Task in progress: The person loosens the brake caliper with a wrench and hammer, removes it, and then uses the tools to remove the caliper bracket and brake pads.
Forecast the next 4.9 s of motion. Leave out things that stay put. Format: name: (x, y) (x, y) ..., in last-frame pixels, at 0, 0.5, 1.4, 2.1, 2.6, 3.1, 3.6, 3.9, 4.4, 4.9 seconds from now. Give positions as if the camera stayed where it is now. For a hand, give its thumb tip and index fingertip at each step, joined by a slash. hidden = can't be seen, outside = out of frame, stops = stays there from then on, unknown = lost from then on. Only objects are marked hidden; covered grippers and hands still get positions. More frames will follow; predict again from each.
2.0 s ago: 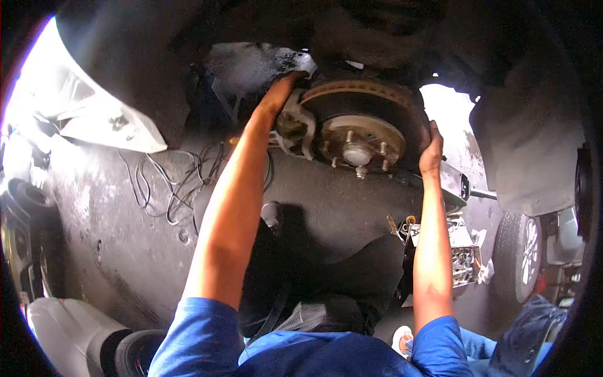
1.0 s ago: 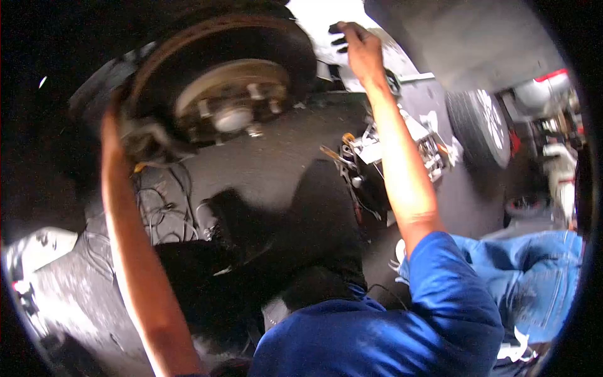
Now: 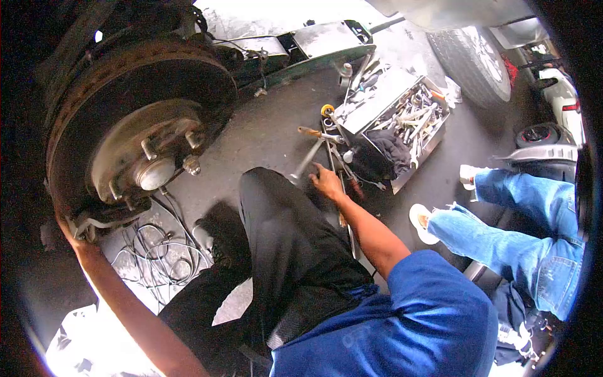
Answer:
large combination wrench: hidden hidden (346, 169) (346, 181) hidden (31, 172) (20, 203) (25, 208) (31, 194) (36, 190)
ball-peen hammer with black handle: (352, 159) (352, 159) (352, 159) (352, 159) hidden hidden hidden (351, 152) (360, 144) (316, 25)
slim ring wrench: (307, 160) (296, 135) (287, 136) stops
left hand: (62, 212)/(62, 195) (61, 209)/(61, 192) (69, 195)/(70, 183) (54, 192)/(68, 171) (66, 181)/(67, 163) (57, 192)/(59, 172) (54, 189)/(59, 168) (51, 175)/(59, 158) (51, 183)/(60, 172) (50, 192)/(62, 180)
right hand: (313, 173)/(318, 170) (321, 143)/(326, 140) (352, 181)/(353, 172) (362, 195)/(359, 196) unknown

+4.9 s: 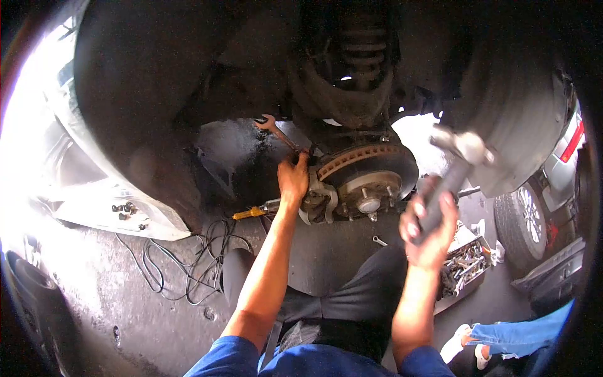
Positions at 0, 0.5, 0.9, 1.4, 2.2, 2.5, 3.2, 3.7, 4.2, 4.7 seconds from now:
large combination wrench: (281, 135) (279, 138) (276, 136) (278, 139) (283, 133) (242, 149) (272, 194) (274, 216) (277, 223) (274, 224)
ball-peen hammer with black handle: (449, 184) (391, 144) (321, 156) (361, 127) (394, 125) (401, 133) (405, 132) (398, 131) (387, 138) (379, 141)
brake disc and caliper assembly: (360, 181) (360, 181) (360, 181) (360, 181) (335, 183) (349, 181) (350, 179) (362, 187) stops
left hand: (303, 151)/(302, 154) (304, 152)/(303, 156) (302, 159)/(302, 164) (303, 153)/(302, 158) (301, 154)/(298, 153) (271, 146)/(273, 146) (295, 185)/(302, 183) (293, 202)/(302, 199) (298, 206)/(309, 203) (290, 206)/(302, 202)
right hand: (451, 196)/(427, 180) (389, 135)/(380, 141) (318, 150)/(317, 158) (349, 131)/(347, 135) (397, 129)/(395, 125) (407, 141)/(404, 134) (413, 146)/(417, 136) (430, 127)/(417, 120) stops

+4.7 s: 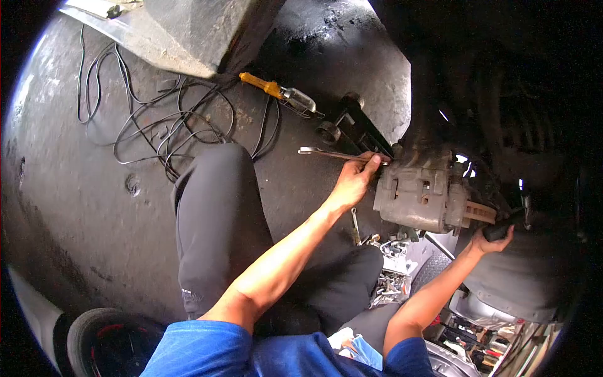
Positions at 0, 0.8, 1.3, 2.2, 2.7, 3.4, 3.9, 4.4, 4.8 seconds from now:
large combination wrench: (339, 156) (340, 152) (283, 172) stops
ball-peen hammer with black handle: (509, 221) (508, 221) (497, 218) (420, 253) (401, 248) (326, 228) stops
caliper slide pin bolt: hidden hidden hidden hidden hidden outside hidden (357, 169) (381, 152)
left hand: (380, 156)/(389, 161) (361, 163)/(367, 157) (294, 170)/(281, 160) (464, 227)/(473, 178) (463, 228)/(470, 174) outside unknown
right hand: (511, 229)/(510, 212) (505, 229)/(511, 219) (490, 220)/(499, 213) (427, 249)/(423, 247) (419, 237)/(414, 230) (492, 194)/(500, 178) (502, 195)/(506, 179) (502, 190)/(503, 178) (505, 189)/(505, 177)

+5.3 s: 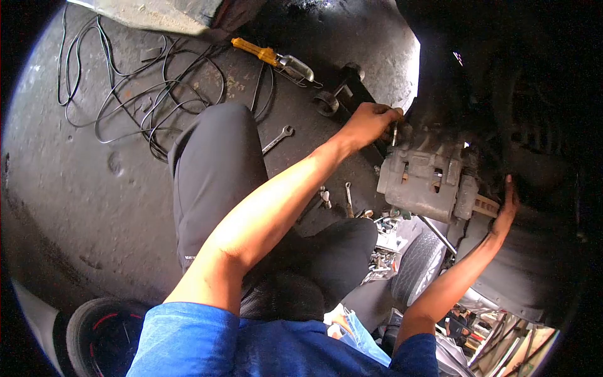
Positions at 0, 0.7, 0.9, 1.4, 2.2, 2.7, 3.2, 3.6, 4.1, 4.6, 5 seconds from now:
left hand: (401, 119)/(396, 120) (401, 116)/(398, 120) (400, 121)/(396, 123) (398, 134)/(394, 137) (397, 132)/(396, 142) (406, 141)/(395, 135) (403, 139)/(394, 137) (398, 139)/(393, 138) (394, 139)/(395, 135) (399, 136)/(399, 137) (393, 131)/(401, 139)

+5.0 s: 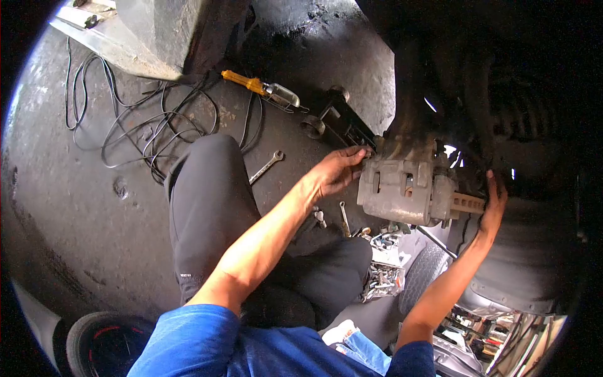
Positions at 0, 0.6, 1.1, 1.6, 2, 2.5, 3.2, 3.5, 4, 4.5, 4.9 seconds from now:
large combination wrench: (266, 168) (266, 168) (266, 168) (273, 162) (297, 149) (324, 134) (324, 146) (344, 141) (330, 159) (320, 142) (316, 144)
left hand: (363, 144)/(375, 151) (371, 149)/(369, 151) (360, 147)/(369, 150) (268, 169)/(267, 168) (295, 142)/(290, 138) (333, 139)/(327, 133) (362, 156)/(360, 155) (360, 148)/(364, 141) (360, 157)/(368, 148) (361, 158)/(366, 151) (358, 150)/(362, 144)

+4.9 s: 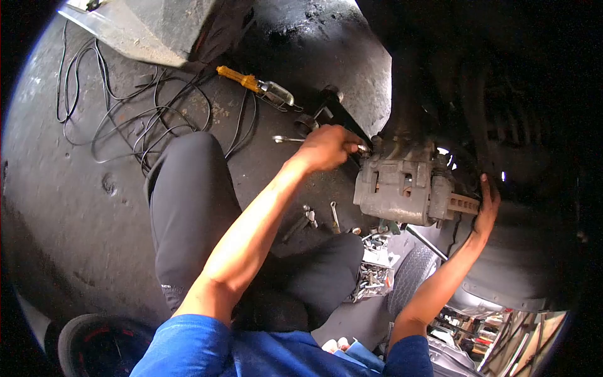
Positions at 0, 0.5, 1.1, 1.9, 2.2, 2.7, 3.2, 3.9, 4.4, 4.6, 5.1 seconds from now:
large combination wrench: (316, 142) (325, 146) (332, 150) (328, 149) (328, 147) (330, 146) (327, 150) (332, 145) (329, 142) (318, 155) (322, 153)
left hand: (356, 149)/(360, 144) (356, 142)/(359, 136) (359, 151)/(362, 144) (353, 161)/(356, 156) (356, 152)/(359, 146) (362, 147)/(363, 140) (357, 152)/(364, 144) (369, 155)/(366, 154) (366, 153)/(364, 152) (357, 155)/(358, 155) (356, 151)/(361, 143)

